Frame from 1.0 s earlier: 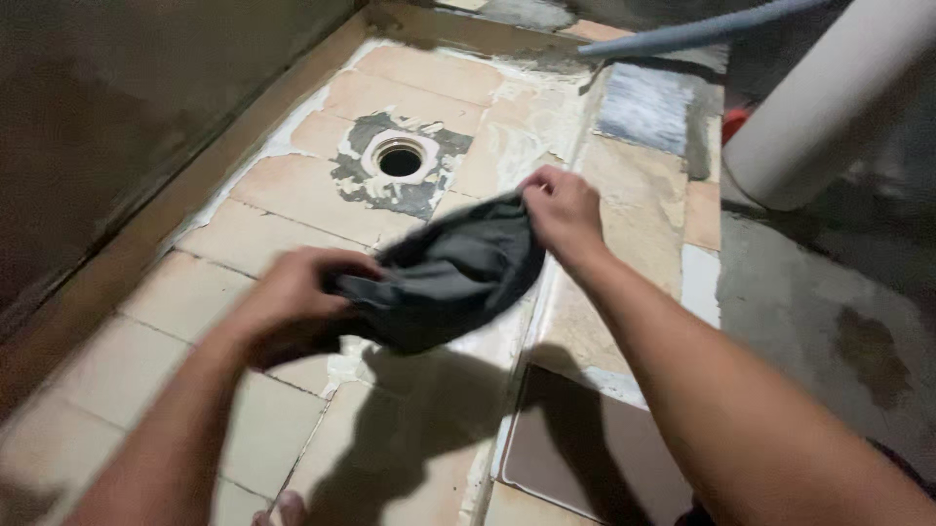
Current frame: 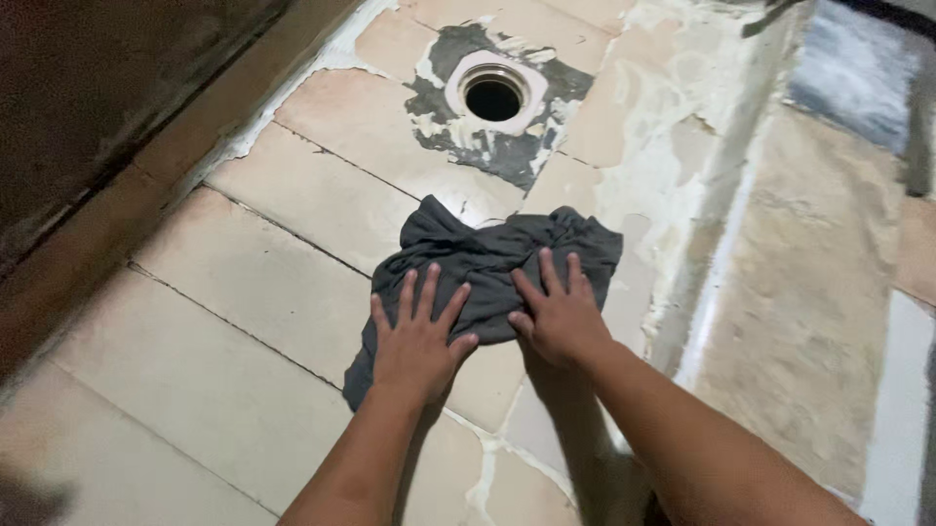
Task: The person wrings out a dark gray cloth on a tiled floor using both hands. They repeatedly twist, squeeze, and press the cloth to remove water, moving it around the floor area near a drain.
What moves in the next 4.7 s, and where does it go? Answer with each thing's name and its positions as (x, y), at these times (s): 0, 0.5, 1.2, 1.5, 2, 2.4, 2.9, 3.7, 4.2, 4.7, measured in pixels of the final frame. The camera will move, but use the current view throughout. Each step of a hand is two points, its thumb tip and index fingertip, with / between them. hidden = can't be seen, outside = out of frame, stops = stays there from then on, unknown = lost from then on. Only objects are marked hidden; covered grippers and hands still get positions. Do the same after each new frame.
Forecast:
dark gray cloth: (486, 278) (460, 190) (487, 265) (507, 350) (501, 419) (525, 497) (341, 263) (312, 157) (138, 392) (226, 306)
left hand: (477, 338)/(466, 283) (454, 230)/(440, 188) (455, 356)/(458, 293) (449, 438)/(472, 386) (427, 514)/(469, 482) outside/(465, 477) (271, 320)/(203, 254) (300, 221)/(292, 181) outside/(130, 463) (296, 379)/(257, 332)
right hand: (511, 316)/(517, 269) (483, 223)/(488, 183) (545, 333)/(519, 297) (575, 441)/(542, 400) (586, 474)/(571, 418) (628, 416)/(609, 393) (461, 342)/(434, 264) (374, 235)/(346, 203) (200, 499)/(180, 474) (352, 357)/(328, 335)

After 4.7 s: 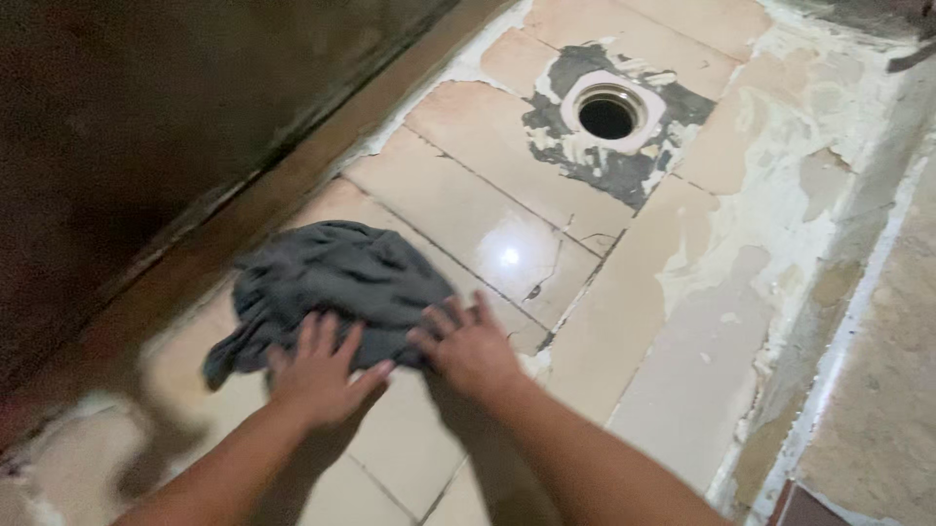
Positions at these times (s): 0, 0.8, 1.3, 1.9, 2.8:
dark gray cloth: (336, 297) (629, 308) (601, 368) (614, 324) (713, 153)
left hand: (389, 371)/(356, 325) (608, 421)/(614, 364) (570, 489)/(571, 426) (581, 413)/(601, 352) (685, 187)/(705, 155)
right hand: (441, 357)/(419, 334) (669, 450)/(667, 399) (617, 515)/(636, 479) (626, 415)/(635, 340) (709, 190)/(726, 147)

